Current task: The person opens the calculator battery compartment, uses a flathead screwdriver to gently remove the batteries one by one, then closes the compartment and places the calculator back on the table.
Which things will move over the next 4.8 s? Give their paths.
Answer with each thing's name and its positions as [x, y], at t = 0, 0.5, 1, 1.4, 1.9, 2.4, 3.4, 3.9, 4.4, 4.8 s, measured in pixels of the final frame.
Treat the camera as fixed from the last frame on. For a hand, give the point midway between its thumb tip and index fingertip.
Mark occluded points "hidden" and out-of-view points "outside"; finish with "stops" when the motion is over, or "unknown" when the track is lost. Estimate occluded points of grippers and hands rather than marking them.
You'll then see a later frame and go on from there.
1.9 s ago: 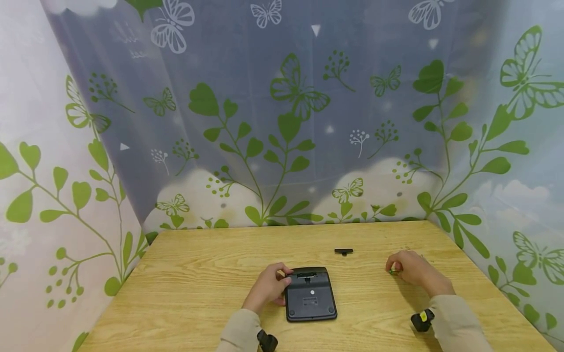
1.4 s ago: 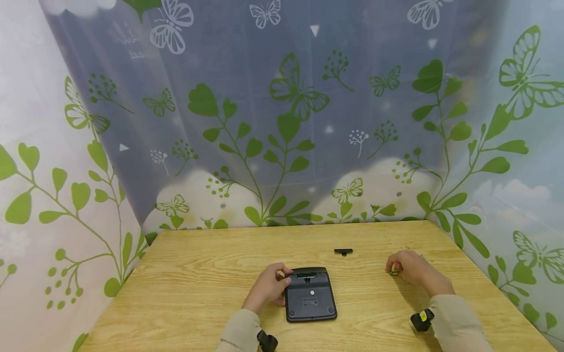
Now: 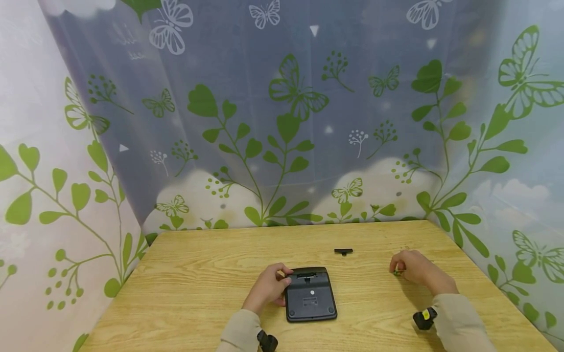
right hand: [394, 266] [393, 266] [389, 269] [389, 269] [390, 269] [387, 268] [361, 258] [350, 253] [341, 248] [337, 246]

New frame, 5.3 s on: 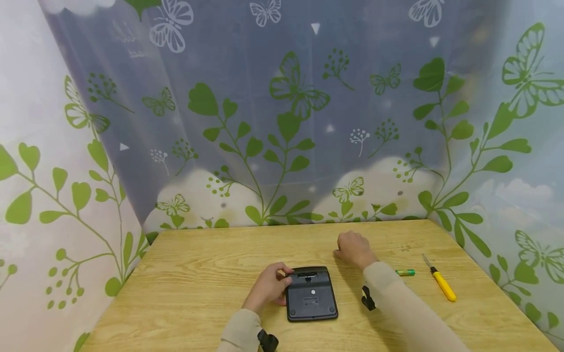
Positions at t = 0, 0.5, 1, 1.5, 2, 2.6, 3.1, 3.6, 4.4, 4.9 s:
right hand: [336, 251] [336, 254] [336, 254] [336, 254] [333, 256] stops

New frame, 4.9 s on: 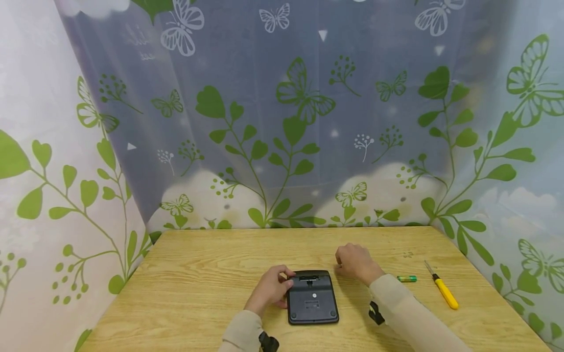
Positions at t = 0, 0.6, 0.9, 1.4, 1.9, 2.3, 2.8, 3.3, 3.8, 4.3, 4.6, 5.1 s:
black battery cover: [339, 268] [340, 269] [338, 268] [334, 267] [329, 267] [322, 262] [312, 267] [306, 272] [302, 272] stops
right hand: [336, 264] [340, 263] [339, 263] [332, 261] [333, 257] [326, 259] [315, 260] [311, 264] [307, 267] stops

